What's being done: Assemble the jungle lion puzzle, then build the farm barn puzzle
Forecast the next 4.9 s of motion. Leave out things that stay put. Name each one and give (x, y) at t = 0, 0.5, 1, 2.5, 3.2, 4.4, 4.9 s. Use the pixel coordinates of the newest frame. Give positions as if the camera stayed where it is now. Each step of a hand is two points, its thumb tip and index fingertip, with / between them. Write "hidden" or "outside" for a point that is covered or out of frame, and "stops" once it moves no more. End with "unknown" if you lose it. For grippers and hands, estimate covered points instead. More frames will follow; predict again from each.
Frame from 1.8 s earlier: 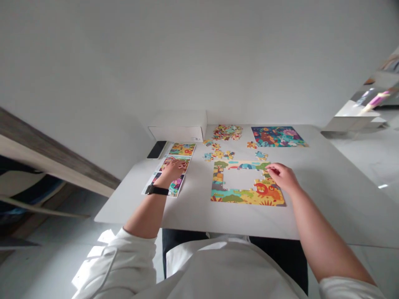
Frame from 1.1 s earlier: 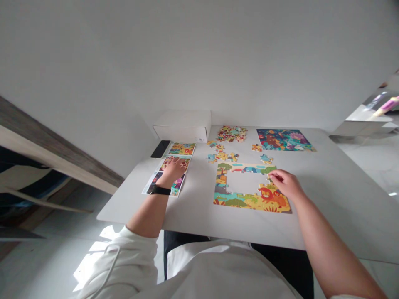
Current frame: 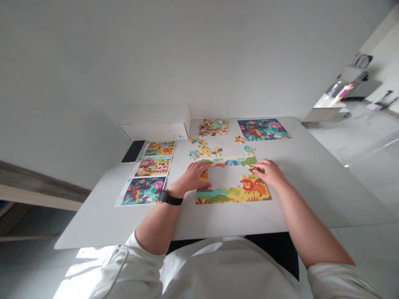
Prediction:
light blue puzzle piece: (193, 154) (193, 154) (193, 154) (193, 154) (192, 159) (234, 165) (235, 161)
left hand: (210, 185)/(212, 166) (202, 163)/(203, 161) (187, 159)/(188, 151) (189, 163)/(187, 153) (194, 165)/(187, 158) (233, 157)/(224, 152) (226, 158)/(220, 156)
right hand: (253, 170)/(250, 167) (263, 163)/(260, 159) (264, 161)/(261, 157) (255, 151)/(256, 148) (256, 151)/(257, 147) (234, 160)/(235, 158) (236, 160)/(239, 161)

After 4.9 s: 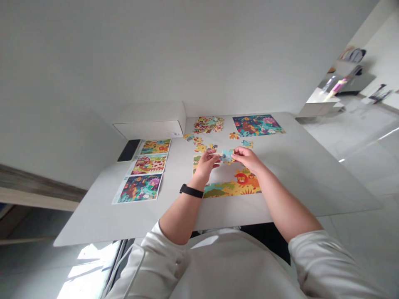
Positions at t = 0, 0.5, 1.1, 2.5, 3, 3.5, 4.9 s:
light blue puzzle piece: (226, 155) (227, 156) (230, 156) (238, 165) (237, 166) hidden hidden
left hand: (220, 154)/(215, 153) (222, 156)/(216, 153) (223, 156)/(218, 152) (235, 169)/(238, 164) (234, 170)/(238, 166) (238, 171)/(242, 169) (237, 173)/(242, 172)
right hand: (229, 155)/(233, 156) (228, 156)/(232, 157) (233, 152)/(235, 153) (245, 158)/(241, 158) (244, 157)/(242, 158) (244, 157)/(242, 158) (241, 161)/(243, 157)

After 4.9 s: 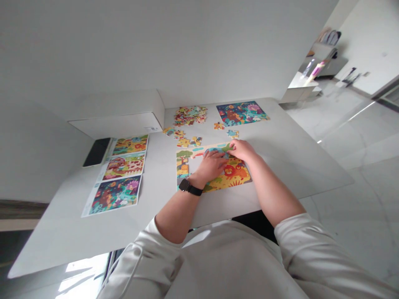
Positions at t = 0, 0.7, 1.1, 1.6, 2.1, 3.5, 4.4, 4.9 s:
blue elephant puzzle piece: (233, 134) (233, 134) (233, 134) (233, 134) (233, 134) (206, 135) (195, 149) (198, 152)
left hand: (224, 165)/(229, 163) (226, 171)/(227, 164) (212, 158)/(214, 149) (173, 149)/(175, 145) (173, 148)/(175, 143) (193, 150)/(190, 147) (196, 152)/(192, 156) (198, 154)/(195, 158)
right hand: (227, 152)/(229, 148) (228, 157)/(227, 149) (229, 150)/(228, 147) (237, 141)/(234, 140) (242, 135)/(241, 131) (210, 140)/(214, 136) (199, 152)/(204, 153) (202, 150)/(205, 151)

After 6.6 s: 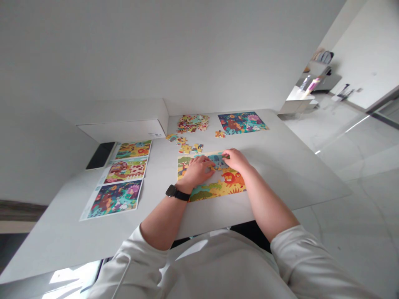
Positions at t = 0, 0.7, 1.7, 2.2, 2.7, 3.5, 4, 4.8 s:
left hand: (212, 171)/(214, 166) (213, 171)/(216, 168) (216, 174)/(219, 167) (218, 177)/(219, 167) (207, 177)/(207, 161) (186, 189)/(186, 167) (172, 155)/(174, 159) (169, 154)/(171, 156)
right hand: (223, 159)/(221, 157) (219, 161)/(219, 157) (220, 161)/(221, 156) (221, 164)/(219, 156) (222, 166)/(219, 156) (221, 173)/(216, 162) (227, 154)/(226, 153) (230, 154)/(229, 153)

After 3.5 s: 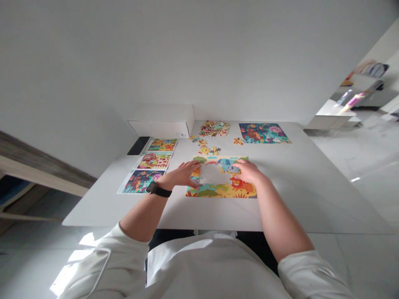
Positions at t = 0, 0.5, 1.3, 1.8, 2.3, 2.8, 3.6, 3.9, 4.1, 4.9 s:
yellow and teal puzzle piece: (195, 139) (195, 139) (195, 139) (195, 139) (195, 139) (194, 139) (210, 154) (217, 162) (217, 162) (214, 164)
left hand: (199, 187)/(202, 167) (193, 154)/(194, 157) (190, 152)/(191, 155) (186, 153)/(188, 150) (190, 146)/(189, 144) (193, 144)/(191, 144) (206, 159)/(205, 155) (212, 168)/(210, 163) (211, 163)/(207, 158) (211, 167)/(206, 162)
right hand: (234, 178)/(231, 167) (243, 161)/(242, 160) (246, 162)/(245, 160) (246, 161)/(245, 160) (245, 161)/(244, 160) (244, 161)/(244, 160) (233, 151)/(230, 153) (220, 158)/(222, 159) (220, 160)/(224, 162) (217, 166)/(220, 166)

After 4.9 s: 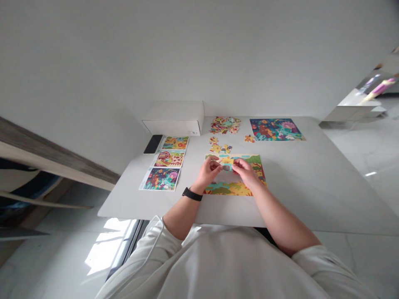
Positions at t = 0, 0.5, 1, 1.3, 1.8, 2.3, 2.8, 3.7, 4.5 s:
yellow and teal puzzle piece: (227, 164) (226, 164) (219, 168) (213, 173) (217, 176) (216, 177) (218, 178) (218, 171) (218, 171)
left hand: (225, 166)/(219, 161) (224, 166)/(218, 160) (209, 167)/(209, 162) (208, 177)/(210, 171) (211, 183)/(214, 179) (210, 183)/(215, 181) (214, 182)/(216, 183) (214, 183)/(217, 169) (202, 154)/(205, 150)
right hand: (231, 166)/(233, 165) (229, 165)/(231, 161) (222, 173)/(220, 167) (221, 174)/(219, 170) (223, 175)/(220, 172) (223, 177)/(220, 173) (228, 182)/(222, 180) (250, 176)/(246, 167) (239, 155)/(237, 153)

